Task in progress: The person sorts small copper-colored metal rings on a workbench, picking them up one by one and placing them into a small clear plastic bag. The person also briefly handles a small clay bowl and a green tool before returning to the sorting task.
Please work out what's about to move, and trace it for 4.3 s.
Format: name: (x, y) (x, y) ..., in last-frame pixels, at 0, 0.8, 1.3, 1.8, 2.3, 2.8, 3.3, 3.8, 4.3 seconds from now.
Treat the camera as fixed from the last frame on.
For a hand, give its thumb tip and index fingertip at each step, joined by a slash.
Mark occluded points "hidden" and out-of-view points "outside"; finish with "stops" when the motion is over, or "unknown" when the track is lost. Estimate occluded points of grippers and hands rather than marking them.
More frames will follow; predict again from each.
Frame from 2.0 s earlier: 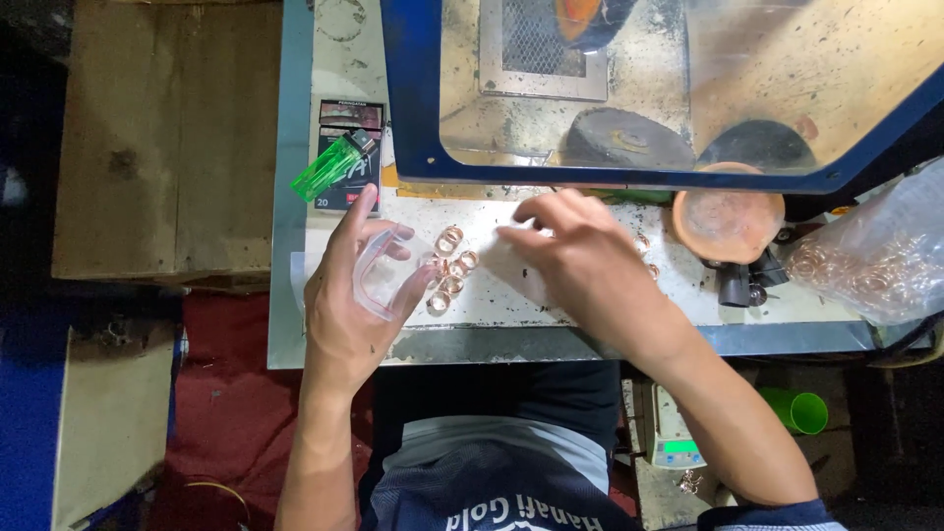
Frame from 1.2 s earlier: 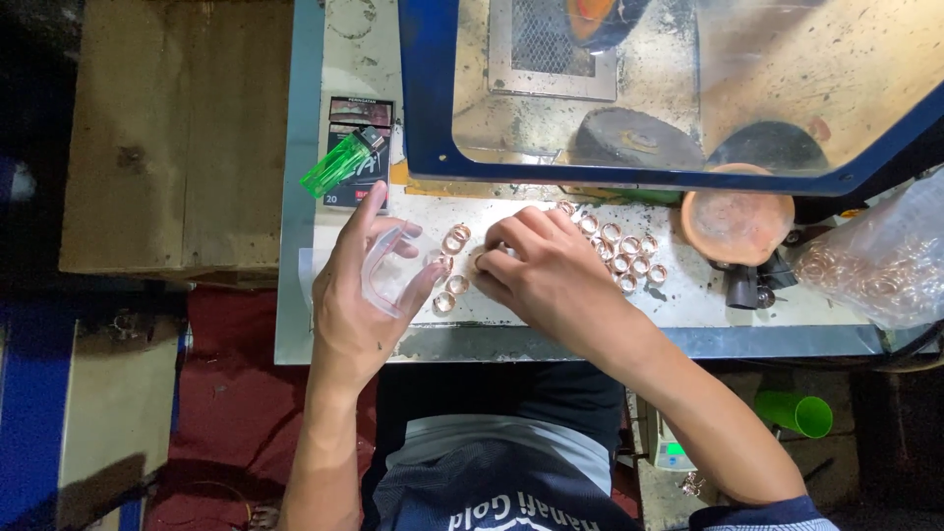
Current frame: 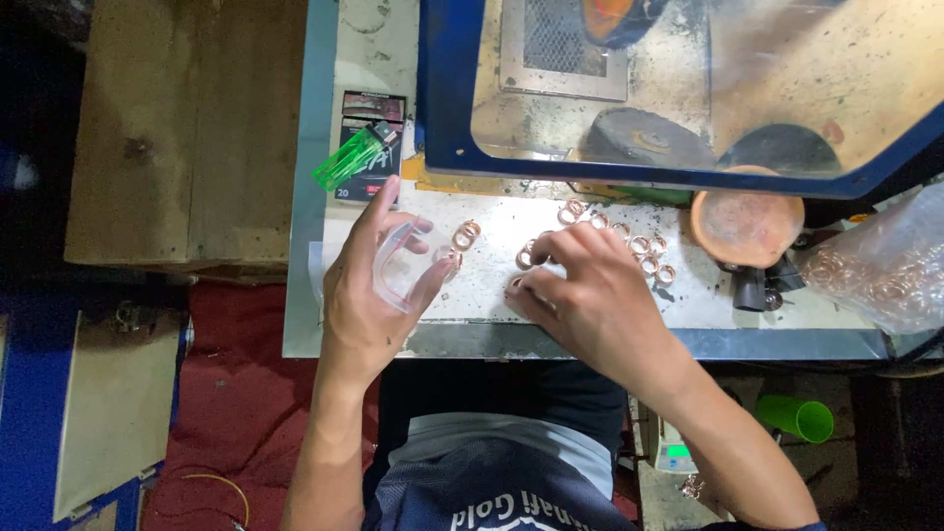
left hand: (450, 261)/(390, 178) (446, 261)/(385, 176) (447, 259)/(385, 178) (463, 274)/(398, 182) (444, 266)/(394, 179) (439, 284)/(398, 208) (433, 274)/(392, 209) stops
right hand: (518, 292)/(530, 293) (494, 275)/(490, 246) (468, 263)/(467, 249) (565, 276)/(559, 253) (697, 304)/(701, 289) (676, 269)/(691, 249) (664, 276)/(673, 265) (659, 276)/(675, 257) (654, 277)/(662, 260)

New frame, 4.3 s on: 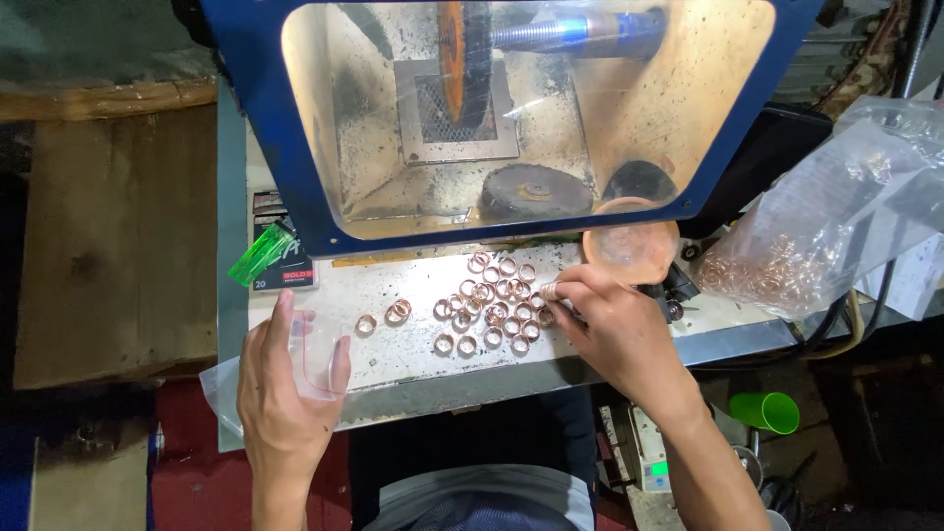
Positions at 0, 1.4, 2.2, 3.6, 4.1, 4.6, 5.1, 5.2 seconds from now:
small clear plastic bag: (314, 355) (417, 394) (331, 384) (341, 381) (347, 382) (404, 378) (396, 408) (357, 395)
left hand: (344, 344)/(284, 298) (446, 381)/(410, 328) (388, 367)/(330, 319) (393, 366)/(331, 320) (398, 368)/(337, 321) (446, 361)/(398, 311) (440, 377)/(424, 354) (402, 357)/(380, 344)
right hand: (553, 309)/(558, 292) (414, 426)/(423, 399) (547, 337)/(550, 312) (514, 340)/(526, 329) (506, 350)/(508, 333) (448, 376)/(457, 363) (422, 435)/(407, 387) (475, 397)/(457, 349)

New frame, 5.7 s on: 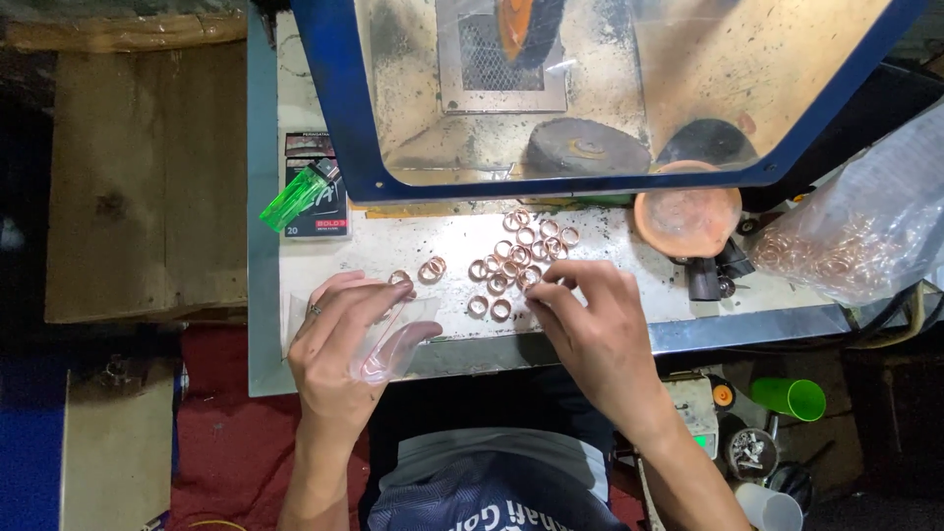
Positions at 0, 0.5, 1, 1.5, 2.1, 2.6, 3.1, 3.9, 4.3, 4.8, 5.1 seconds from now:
small clear plastic bag: (386, 345) (383, 346) (421, 337) (422, 373) (367, 343) (368, 344) (366, 345) (401, 330) (408, 369) (366, 350) (373, 349)
copper ring: (478, 305) (478, 305) (478, 305) (478, 305) (477, 304) (503, 273) (496, 293) (482, 291) hidden hidden hidden
left hand: (436, 321)/(410, 287) (434, 324)/(405, 288) (469, 328)/(436, 271) (463, 335)/(452, 318) (426, 318)/(390, 290) (422, 317)/(391, 295) (422, 318)/(392, 297) (447, 322)/(413, 275) (443, 328)/(442, 317) (423, 325)/(393, 301) (430, 322)/(400, 303)
right hand: (534, 298)/(534, 295) (533, 284)/(536, 277) (495, 322)/(495, 311) (452, 379)/(439, 338) (476, 316)/(487, 301) (509, 288)/(517, 276) (490, 307)/(500, 297) (459, 307)/(477, 296) (406, 390)/(427, 364) (559, 270)/(559, 247) (558, 258)/(564, 247)

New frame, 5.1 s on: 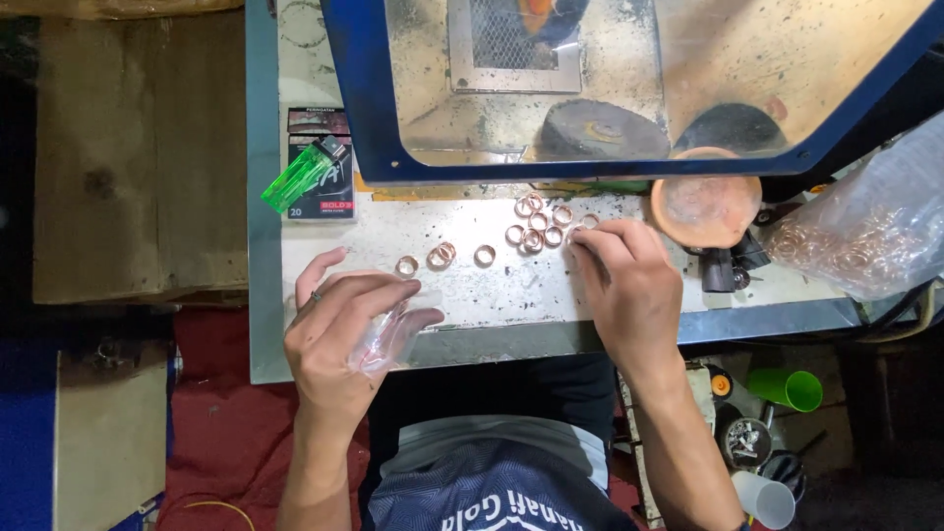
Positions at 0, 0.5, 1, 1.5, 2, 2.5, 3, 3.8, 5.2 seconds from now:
small clear plastic bag: (383, 338) (381, 339) (385, 337) (390, 336) (396, 336) (403, 336) (403, 335) (433, 307) (391, 327)
bunch of copper rings: (541, 224) (541, 224) (541, 224) (541, 224) (541, 224) (521, 241) (519, 249) (446, 307) hidden
left hand: (442, 311)/(412, 291) (440, 311)/(409, 291) (442, 312)/(409, 292) (448, 316)/(417, 290) (452, 315)/(421, 289) (459, 313)/(428, 290) (459, 313)/(428, 290) (494, 331)/(445, 244) (448, 295)/(410, 266)
right hand: (572, 247)/(579, 236) (585, 232)/(599, 221) (572, 224)/(578, 217) (551, 249)/(560, 236) (542, 260)/(549, 255) (513, 256)/(527, 250) (528, 257)/(533, 255) (448, 322)/(459, 313) (547, 240)/(551, 235)

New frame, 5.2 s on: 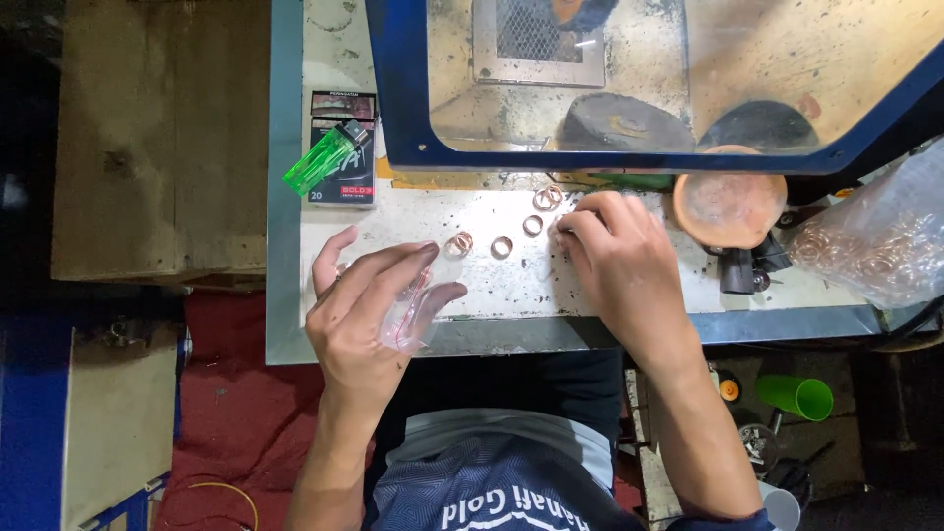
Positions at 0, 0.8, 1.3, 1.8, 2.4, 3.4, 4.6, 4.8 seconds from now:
small clear plastic bag: (409, 314) (392, 318) (392, 318) (392, 317) (391, 318) (389, 321) (366, 316) (364, 317)
copper ring: (533, 224) (533, 224) (533, 224) (527, 228) (544, 199) hidden hidden hidden
left hand: (466, 285)/(430, 254) (453, 279)/(425, 259) (452, 278)/(426, 260) (453, 279)/(425, 258) (452, 278)/(424, 257) (450, 279)/(422, 261) (426, 275)/(398, 257) (424, 276)/(396, 259)
right hand: (564, 234)/(569, 229) (540, 265)/(554, 255) (535, 272)/(546, 257) (522, 243)/(537, 236) (541, 209)/(556, 209) (542, 220)/(550, 219) (444, 271)/(451, 258) (440, 266)/(454, 262)

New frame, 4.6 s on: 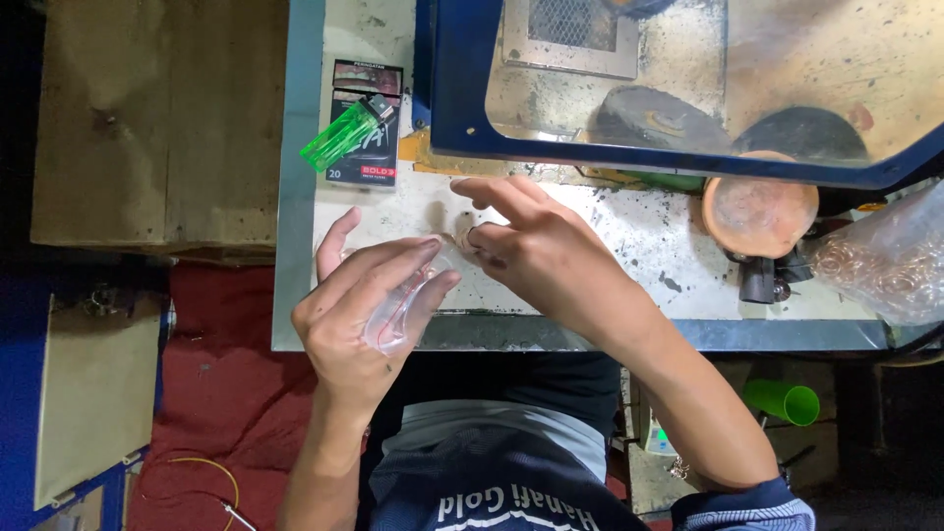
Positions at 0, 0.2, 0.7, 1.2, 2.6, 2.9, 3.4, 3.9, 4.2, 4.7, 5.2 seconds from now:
small clear plastic bag: (395, 310) (393, 311) (388, 313) (461, 278) (460, 298) (455, 291) (451, 292) (364, 268) (409, 275) (518, 303) (612, 294)
small stack of copper rings: (472, 242) (469, 239) (472, 237) (483, 266) hidden hidden hidden hidden hidden hidden hidden
copper ring: hidden hidden (485, 233) (496, 263) hidden hidden hidden hidden hidden hidden hidden
left hand: (459, 269)/(433, 249) (457, 270)/(431, 251) (454, 279)/(425, 253) (509, 272)/(471, 205) (501, 276)/(484, 217) (491, 273)/(477, 217) (495, 275)/(473, 216) (442, 270)/(344, 180) (476, 284)/(389, 190) (563, 326)/(523, 190) (617, 299)/(615, 249)
right hand: (470, 264)/(478, 251) (466, 259)/(481, 256) (483, 248)/(483, 243) (483, 287)/(492, 264) (501, 313)/(475, 295) (473, 299)/(491, 310) (460, 284)/(494, 311) (504, 259)/(493, 233) (466, 262)/(462, 251) (614, 283)/(602, 252) (687, 264)/(698, 262)

